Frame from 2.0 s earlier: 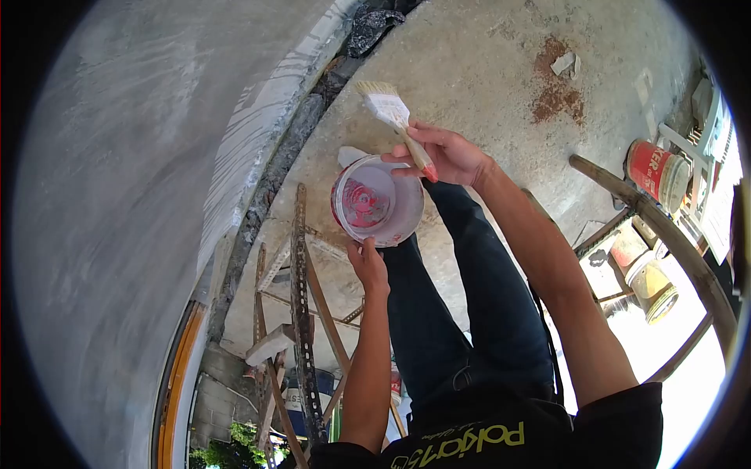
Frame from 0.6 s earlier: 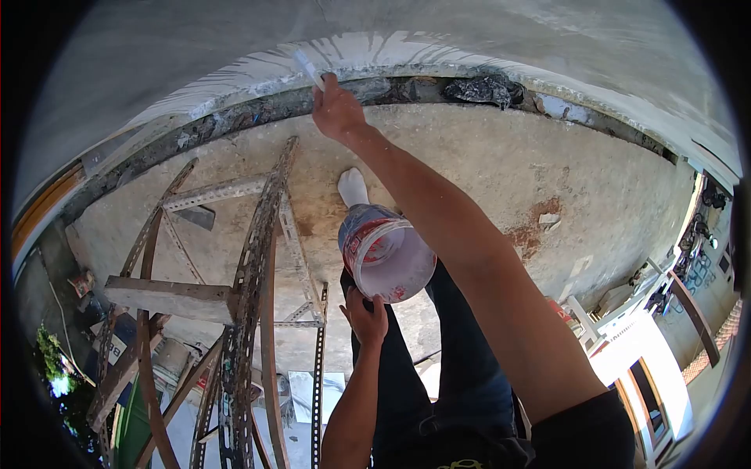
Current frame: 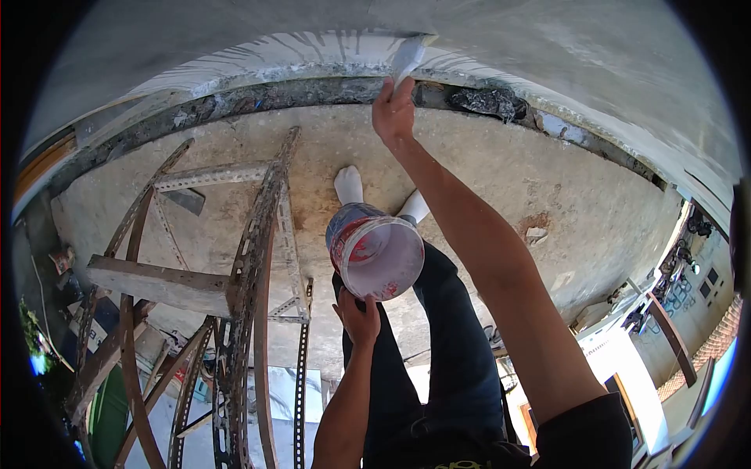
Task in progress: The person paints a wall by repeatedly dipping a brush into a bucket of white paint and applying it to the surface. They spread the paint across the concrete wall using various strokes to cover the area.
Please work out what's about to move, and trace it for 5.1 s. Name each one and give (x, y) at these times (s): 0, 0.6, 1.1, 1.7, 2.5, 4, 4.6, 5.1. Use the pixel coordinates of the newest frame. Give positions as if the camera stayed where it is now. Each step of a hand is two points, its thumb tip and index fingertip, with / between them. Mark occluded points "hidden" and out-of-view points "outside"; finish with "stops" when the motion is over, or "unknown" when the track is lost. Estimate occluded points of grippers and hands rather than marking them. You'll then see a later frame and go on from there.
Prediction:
small plastic paint bucket with red and blue label: (375, 252) (371, 252) (369, 254) (365, 255) (363, 254) (379, 295) (484, 419) hidden
wide paintbrush with red-tipped wooden handle: (402, 70) (487, 87) (341, 69) (395, 70) (394, 68) (484, 260) (556, 457) outside
left hand: (371, 295)/(354, 287) (367, 297)/(353, 290) (363, 298)/(349, 289) (362, 300)/(348, 293) (363, 298)/(349, 292) (368, 331)/(355, 329) (417, 454)/(386, 446) unknown
right hand: (386, 79)/(397, 83) (477, 97)/(481, 99) (340, 90)/(353, 83) (379, 79)/(393, 80) (376, 79)/(389, 84) (490, 293)/(477, 284) outside/(552, 441) outside

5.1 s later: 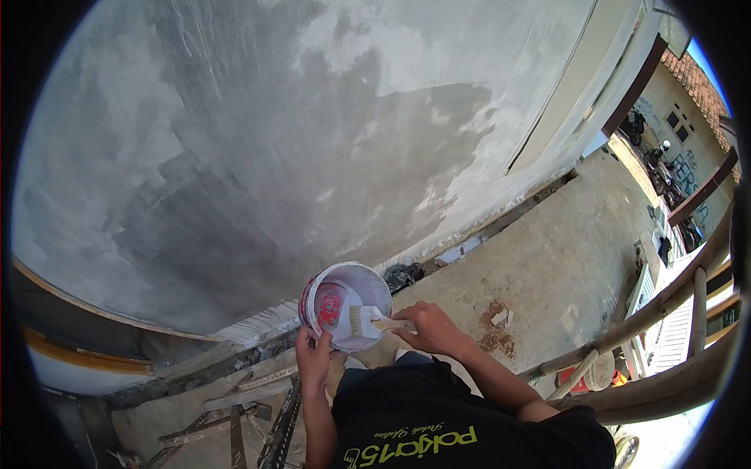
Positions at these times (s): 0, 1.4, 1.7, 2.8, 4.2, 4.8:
small plastic paint bucket with red and blue label: (345, 306) (343, 266) (356, 258) (343, 254) (352, 252) (341, 250)
wide paintbrush with red-tipped wooden handle: (381, 322) (372, 271) (412, 227) (513, 44) (441, 87) (458, 91)
left hand: (328, 333)/(321, 336) (324, 296)/(309, 301) (331, 287)/(317, 289) (320, 279)/(311, 281) (325, 272)/(314, 275) (316, 269)/(306, 271)
right hand: (396, 332)/(396, 318) (392, 263)/(393, 262) (454, 210)/(439, 221) (522, 51)/(525, 49) (462, 98)/(463, 95) (456, 104)/(465, 99)

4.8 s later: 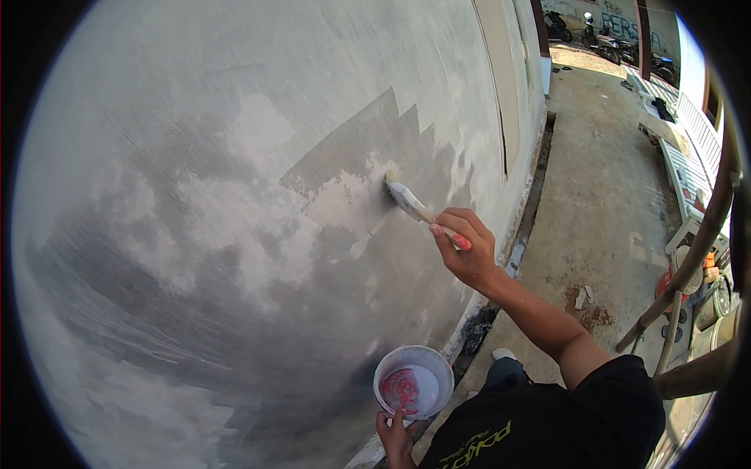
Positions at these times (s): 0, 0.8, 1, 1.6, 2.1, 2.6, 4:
small plastic paint bucket with red and blue label: (413, 382) (414, 383) (413, 380) (437, 361) (444, 357) (453, 361) (444, 367)
wide paintbrush with red-tipped wooden handle: (425, 212) (432, 245) (427, 249) (415, 255) (414, 244) (420, 230) (414, 260)
left hand: (402, 410)/(394, 416) (400, 413)/(395, 413) (400, 410)/(394, 411) (422, 388)/(413, 394) (451, 360)/(435, 358) (463, 355)/(448, 345) (426, 388)/(414, 393)
right hand: (432, 227)/(437, 218) (437, 273)/(441, 263) (427, 282)/(435, 271) (428, 276)/(427, 272) (436, 254)/(428, 255) (441, 233)/(437, 235) (416, 289)/(421, 284)

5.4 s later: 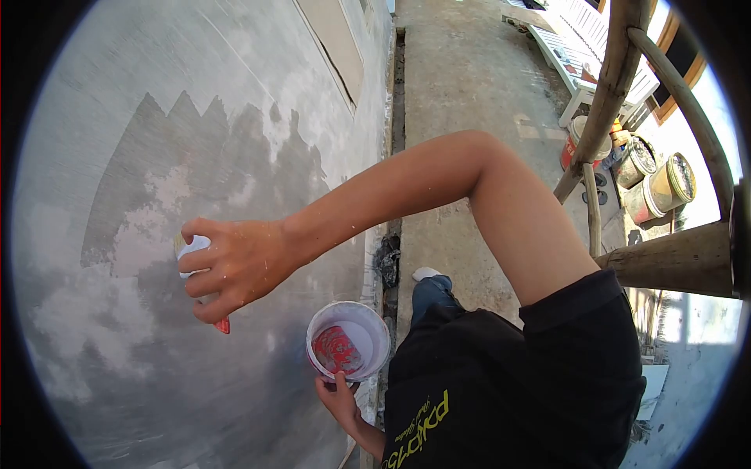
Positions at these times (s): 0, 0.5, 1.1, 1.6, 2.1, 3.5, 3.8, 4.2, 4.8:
small plastic paint bucket with red and blue label: (349, 342) (352, 344) (353, 346) (352, 341) (348, 340) (342, 331) (334, 320) (323, 301) (327, 280)
wide paintbrush with red-tipped wooden handle: (197, 258) (174, 300) (256, 183) (336, 126) (337, 106) (305, 135) (280, 135) (243, 79) (232, 38)
left hand: (340, 372)/(333, 377) (343, 373)/(337, 379) (344, 375)/(337, 378) (343, 371)/(337, 379) (340, 370)/(335, 376) (336, 367)/(331, 373) (332, 356)/(326, 363) (324, 338)/(319, 348) (329, 317)/(325, 327)
right hand: (214, 311)/(208, 300) (180, 307)/(172, 287) (269, 191)/(273, 182) (307, 155)/(315, 148) (321, 126)/(323, 122) (307, 151)/(304, 149) (293, 152)/(288, 144) (274, 80)/(274, 65) (255, 29)/(256, 24)

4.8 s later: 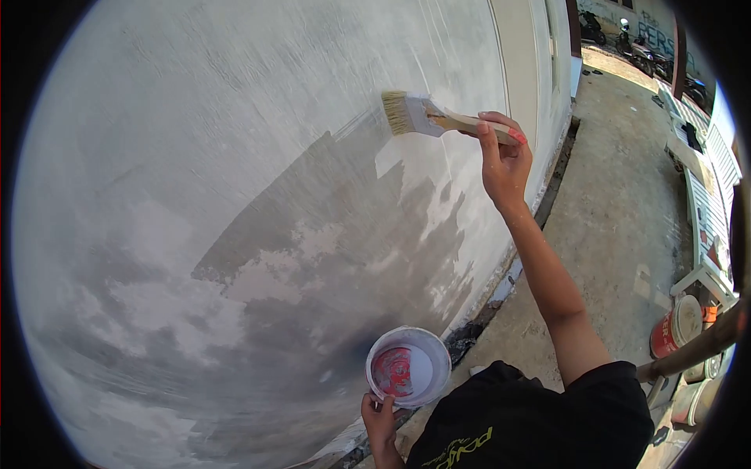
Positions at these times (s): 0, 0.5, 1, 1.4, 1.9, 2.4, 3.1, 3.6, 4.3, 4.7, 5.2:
small plastic paint bucket with red and blue label: (408, 367) (421, 354) (422, 349) (450, 340) (472, 333) (465, 341) (468, 339) (462, 348) (441, 363) (428, 369) (425, 366)
wide paintbrush with red-tipped wooden handle: (448, 121) (395, 191) (419, 202) (381, 240) (377, 244) (384, 257) (373, 244) (370, 243) (374, 241) (438, 164) (426, 173)
left hand: (390, 395)/(382, 399) (401, 383)/(395, 387) (404, 377)/(396, 381) (428, 352)/(418, 356) (460, 332)/(443, 333) (468, 330)/(452, 317) (457, 337)/(443, 336) (437, 362)/(427, 363) (420, 388)/(412, 391) (409, 395)/(403, 399) (408, 390)/(401, 394)
right hand: (478, 128)/(479, 119) (399, 233)/(405, 221) (427, 231)/(431, 213) (392, 286)/(389, 277) (389, 283)/(376, 284) (387, 276)/(373, 270) (382, 286)/(370, 285) (380, 291)/(372, 287) (390, 291)/(387, 286) (461, 178)/(456, 161) (431, 197)/(437, 182)

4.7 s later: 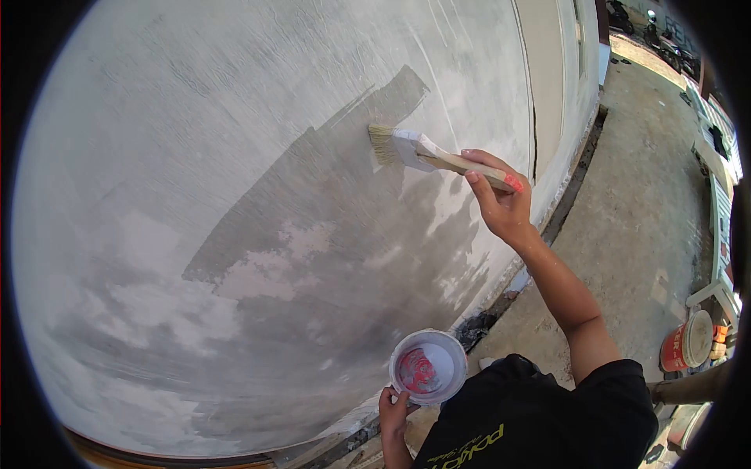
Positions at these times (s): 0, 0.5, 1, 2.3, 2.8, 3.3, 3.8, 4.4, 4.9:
wide paintbrush with red-tipped wooden handle: (440, 158) (421, 172) (488, 126) (460, 191) (506, 151) (455, 235) (532, 141) (483, 210) (491, 214)
right hand: (466, 176)/(462, 156) (427, 200)/(432, 184) (515, 126)/(509, 119) (463, 211)/(469, 200) (527, 152)/(523, 147) (464, 256)/(468, 244) (544, 149)/(541, 146) (503, 215)/(497, 210) (494, 229)/(497, 222)

